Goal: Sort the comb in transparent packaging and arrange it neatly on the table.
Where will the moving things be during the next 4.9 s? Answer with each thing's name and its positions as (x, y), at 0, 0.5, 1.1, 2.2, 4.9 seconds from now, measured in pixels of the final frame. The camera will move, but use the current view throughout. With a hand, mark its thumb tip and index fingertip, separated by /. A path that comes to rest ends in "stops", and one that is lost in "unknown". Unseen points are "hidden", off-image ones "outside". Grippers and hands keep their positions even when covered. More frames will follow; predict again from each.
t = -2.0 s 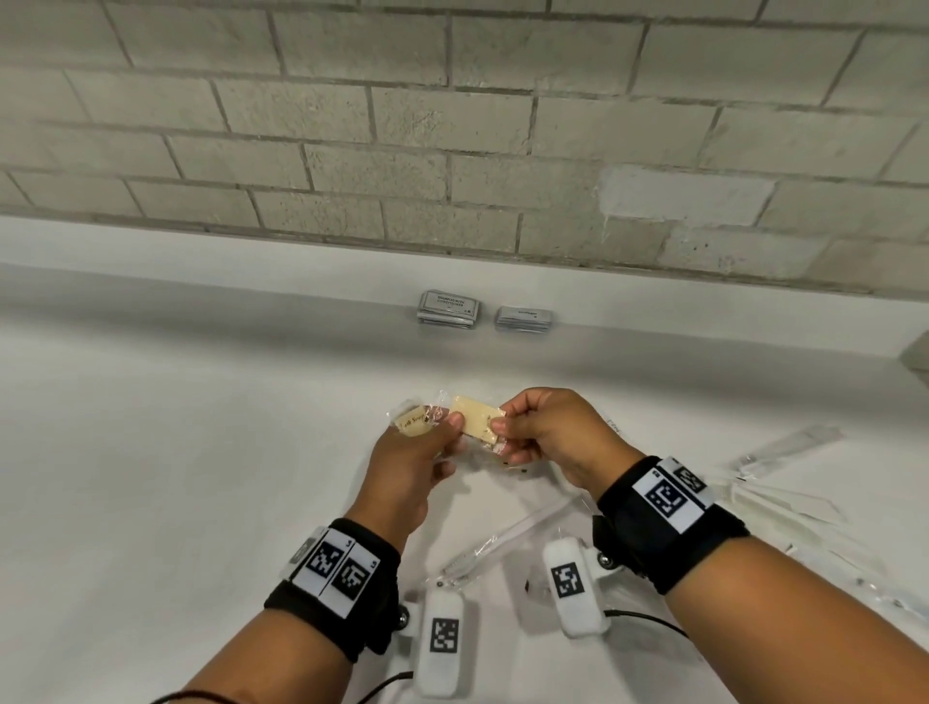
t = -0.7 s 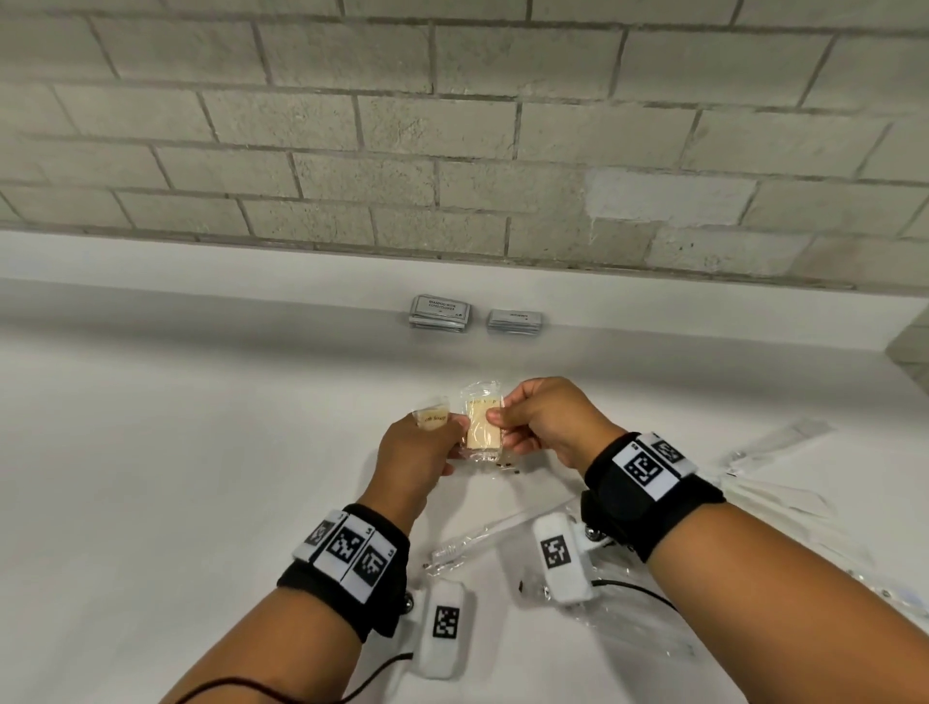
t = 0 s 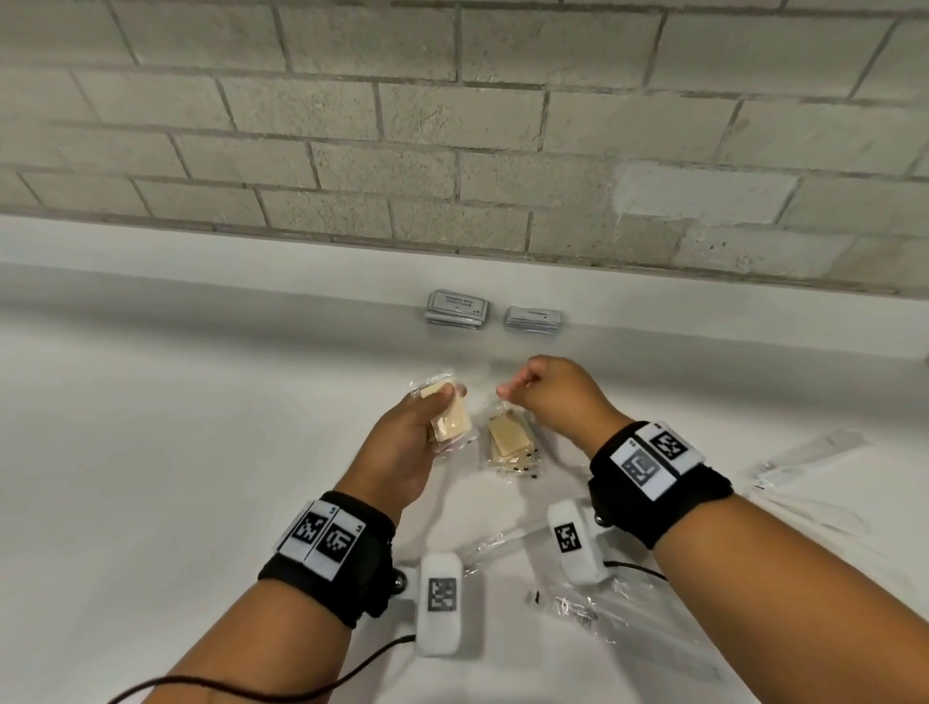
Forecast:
cream soap bar in clear wrapper: (449, 414) (487, 404) (495, 420) hidden hidden
stack of wrapped cream soap bars: (511, 449) (511, 449) (514, 454) (486, 427) (440, 352)
left hand: (448, 386)/(459, 390) (471, 394)/(480, 388) (501, 432)/(490, 440) (474, 446)/(475, 389) (431, 357)/(430, 362)
right hand: (498, 391)/(517, 395) (494, 407)/(500, 401) (508, 436)/(522, 436) (499, 448)/(492, 389) unknown

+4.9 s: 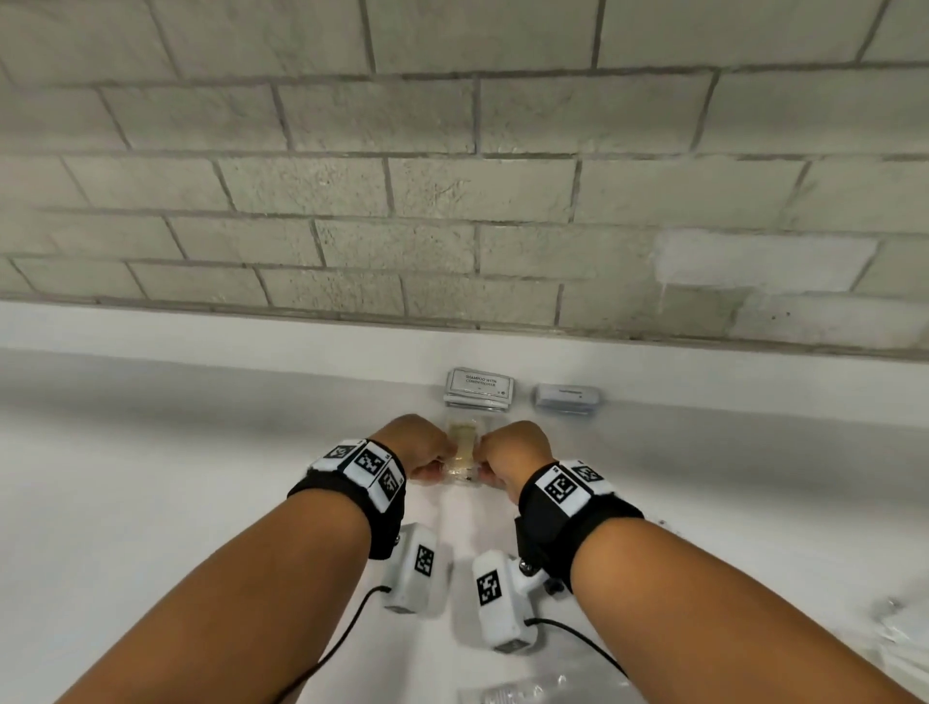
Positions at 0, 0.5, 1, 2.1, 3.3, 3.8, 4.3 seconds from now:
white toothbrush in clear wrapper: hidden hidden hidden outside outside (774, 536) (809, 558)
left hand: (453, 457)/(451, 459) (450, 440)/(451, 437) (446, 458)/(451, 455) outside/(570, 697) outside (807, 589)/(728, 564) (808, 632)/(807, 647)

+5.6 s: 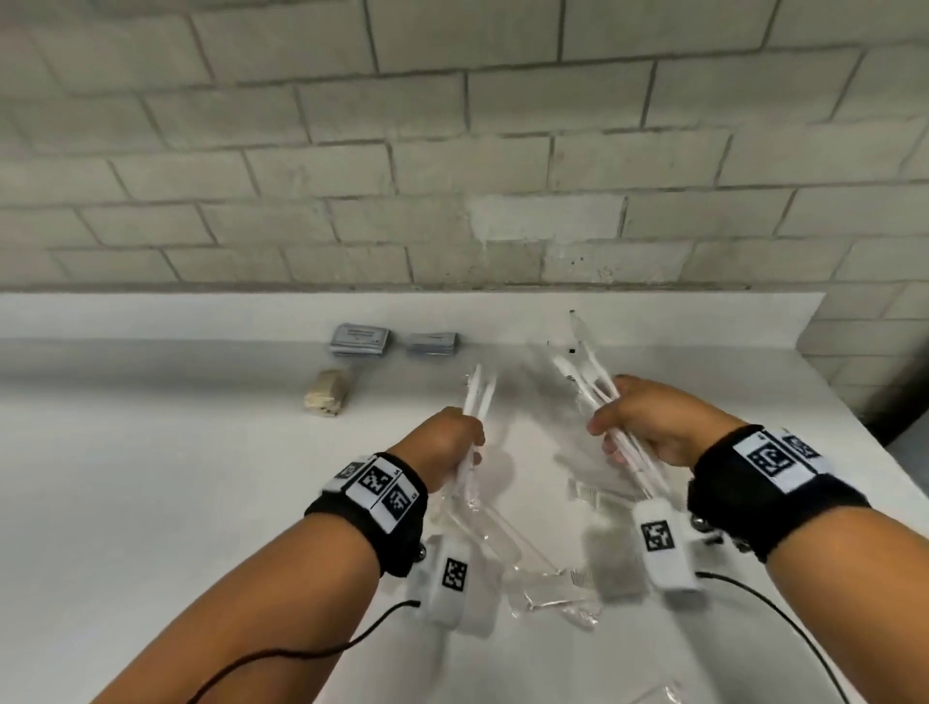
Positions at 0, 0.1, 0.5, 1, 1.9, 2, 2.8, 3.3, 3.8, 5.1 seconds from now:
white toothbrush in clear wrapper: (472, 406) (465, 400) (477, 411) (483, 402) (494, 385) (487, 383) (479, 378) (475, 377) (474, 368) (477, 359)
white toothbrush in clear wrapper: (485, 399) (477, 394) (498, 393) (513, 394) (523, 393) (520, 394) (505, 395) (486, 381) (484, 366) (487, 355)
white toothbrush in clear wrapper: (598, 406) (558, 390) (509, 311) (509, 311) (509, 311) (509, 311) (509, 311) (509, 311) (529, 336) (511, 388)
white toothbrush in clear wrapper: hidden hidden hidden hidden (594, 370) (594, 370) (594, 370) (594, 370) hidden (586, 349)
white toothbrush in clear wrapper: (591, 363) (555, 359) (595, 360) (649, 362) stops
left hand: (479, 439)/(480, 435) (471, 431)/(473, 430) (477, 378)/(466, 388) (484, 404)/(481, 408) (498, 429)/(498, 392) (495, 424)/(493, 389) (487, 417)/(486, 376) (480, 422)/(481, 379) (489, 423)/(495, 386) (502, 418)/(508, 381)
right hand: (598, 436)/(599, 415) (565, 429)/(566, 413) (556, 360)/(583, 341) (531, 428)/(526, 393) (549, 399)/(545, 409) (549, 408)/(548, 415) (521, 397)/(534, 381) (496, 412)/(493, 386) (575, 377)/(570, 377) (581, 373)/(577, 364)

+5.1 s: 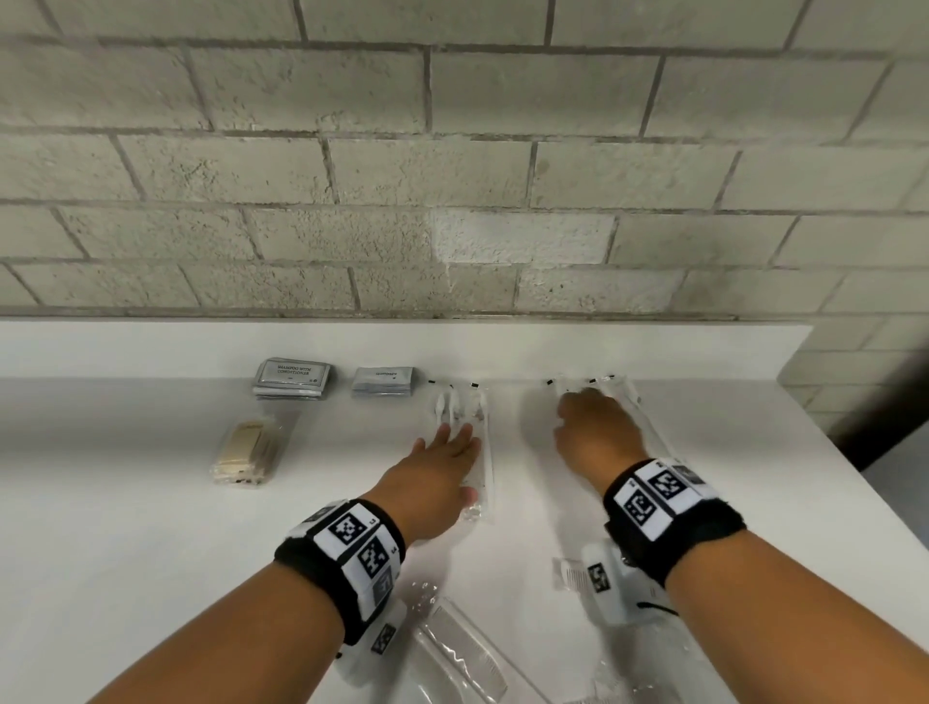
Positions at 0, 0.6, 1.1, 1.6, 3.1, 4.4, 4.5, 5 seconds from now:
white toothbrush in clear wrapper: (454, 414) (442, 440) stops
white toothbrush in clear wrapper: (482, 443) (484, 425) (479, 416) (475, 420) (476, 448) stops
white toothbrush in clear wrapper: (569, 395) (499, 430) (498, 439) (494, 424) (488, 447) stops
white toothbrush in clear wrapper: (610, 429) (610, 429) (599, 395) (576, 413) (516, 446) stops
white toothbrush in clear wrapper: (631, 428) (631, 428) (631, 428) (631, 428) (560, 419) (546, 451) (522, 450) (519, 453)
white toothbrush in clear wrapper: (649, 421) (649, 421) (649, 421) (649, 421) (649, 421) (568, 449) (549, 429) (555, 414)
left hand: (472, 484)/(477, 432) (488, 506)/(497, 453) (496, 492)/(501, 438) (500, 504)/(507, 454) (540, 515)/(538, 453) (544, 500)/(534, 432) (504, 492)/(492, 419) (483, 515)/(462, 436)
right hand: (564, 424)/(557, 409) (517, 465)/(520, 462) (587, 435)/(578, 424) (590, 450)/(591, 415) (564, 460)/(567, 449) (575, 451)/(569, 422) (553, 477)/(547, 415) (548, 515)/(519, 441)

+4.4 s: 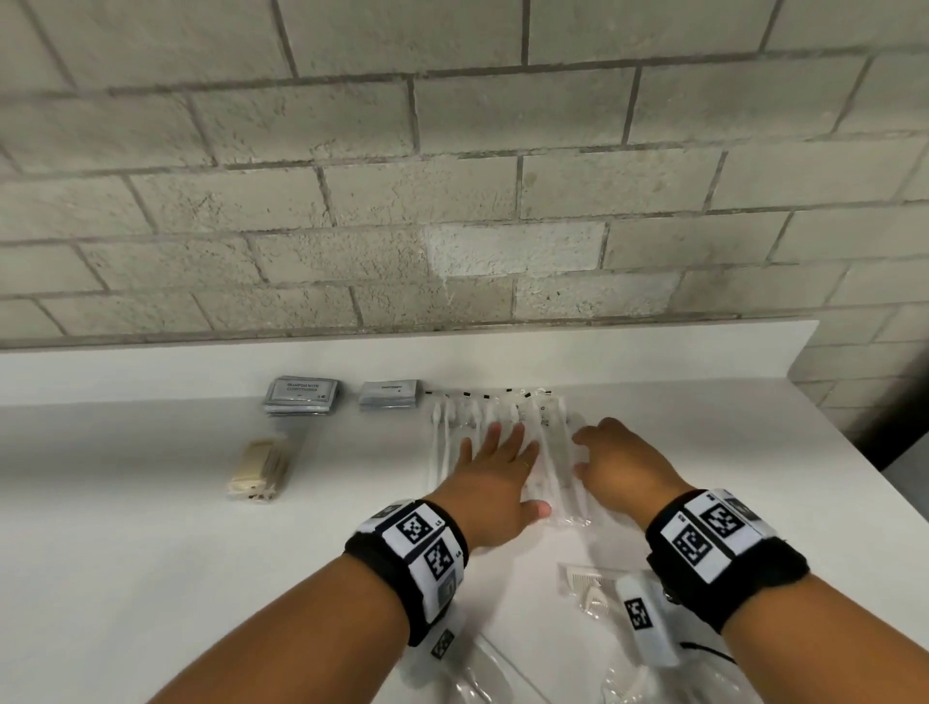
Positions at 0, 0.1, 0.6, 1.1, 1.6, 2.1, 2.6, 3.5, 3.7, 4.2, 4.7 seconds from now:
white toothbrush in clear wrapper: (434, 446) (433, 423) (439, 426) (434, 453) stops
white toothbrush in clear wrapper: (549, 457) (525, 458) (524, 460) (546, 449) stops
white toothbrush in clear wrapper: (570, 454) (550, 436) (557, 420) (568, 443) stops
white comb in clear wrapper: hidden hidden hidden outside outside outside (670, 699) (760, 623) (889, 591) (907, 533) (907, 533)
white comb in clear wrapper: hidden hidden hidden outside outside outside outside (689, 667) (698, 574) (685, 483) (662, 443)
white comb in clear wrapper: (493, 671) (493, 671) (493, 671) outside outside outside hidden hidden hidden (697, 501) (697, 501)
white comb in clear wrapper: hidden hidden hidden hidden outside outside outside hidden hidden (796, 492) (791, 520)
white comb in clear wrapper: (592, 579) (592, 579) (592, 579) (592, 579) (592, 579) (592, 579) (592, 579) (659, 555) (747, 500) hidden hidden
left hand: (547, 506)/(536, 438) (508, 499)/(494, 428) (489, 523)/(466, 445) (469, 678)/(487, 611) outside outside outside outside/(618, 674) (694, 640)/(652, 608) (660, 508)/(640, 481) (660, 456)/(641, 473)
right hand: (578, 457)/(572, 428) (557, 484)/(549, 421) (554, 521)/(523, 449) (619, 656)/(592, 613) outside outside outside/(696, 648) (725, 611)/(706, 570) (762, 555)/(760, 531) (800, 453)/(785, 443) (765, 460)/(742, 447)

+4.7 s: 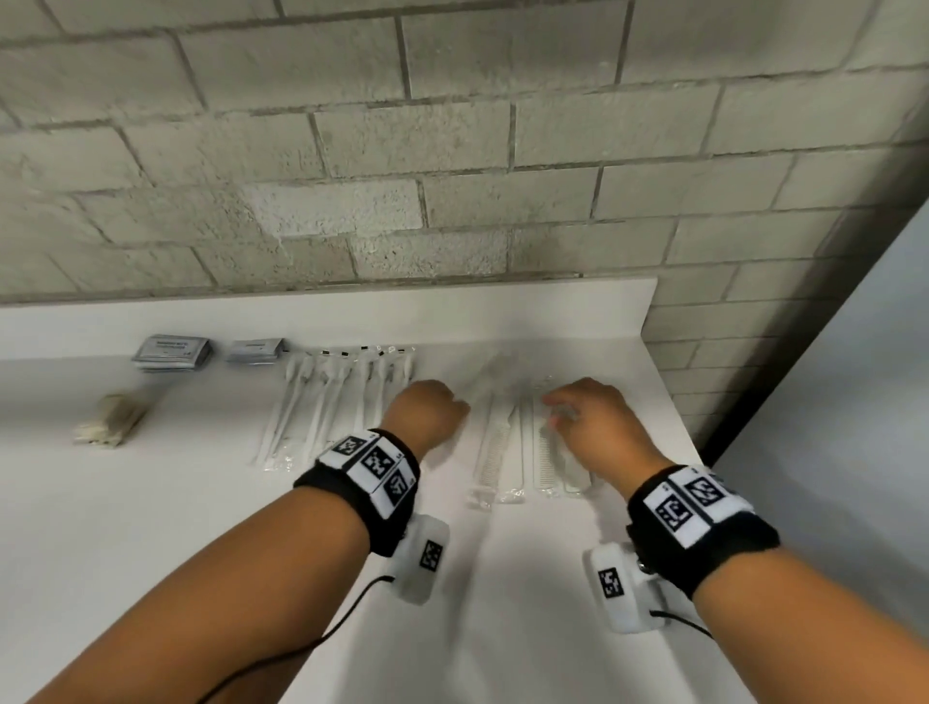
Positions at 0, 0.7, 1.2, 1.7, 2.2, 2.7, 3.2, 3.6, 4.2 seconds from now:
white comb in clear wrapper: (472, 395) (429, 420) (410, 458) (420, 458) (429, 430) (439, 404) (448, 378) stops
white comb in clear wrapper: (507, 450) (504, 420) (471, 432) (467, 412) (461, 416) (469, 419) (474, 421) (476, 423) (471, 431)
white comb in clear wrapper: (489, 457) (489, 457) (489, 457) (489, 457) (489, 457) (489, 457) (509, 452) (490, 428) (509, 414)
white comb in clear wrapper: (575, 464) hidden hidden hidden hidden hidden hidden hidden (568, 444)
left hand: (461, 406)/(451, 422) (450, 359)/(437, 349) (447, 459)/(473, 403) (455, 448)/(451, 387) (457, 451)/(447, 398) (455, 443)/(452, 382) (464, 436)/(468, 393) (462, 440)/(471, 403) (470, 415)/(484, 383)
right hand: (557, 410)/(544, 399) (519, 416)/(522, 408) (494, 406)/(486, 381) (466, 424)/(490, 393) (467, 443)/(465, 397) (474, 418)/(469, 380) (526, 461)/(544, 447) (503, 435)/(501, 409) (523, 385)/(518, 366)

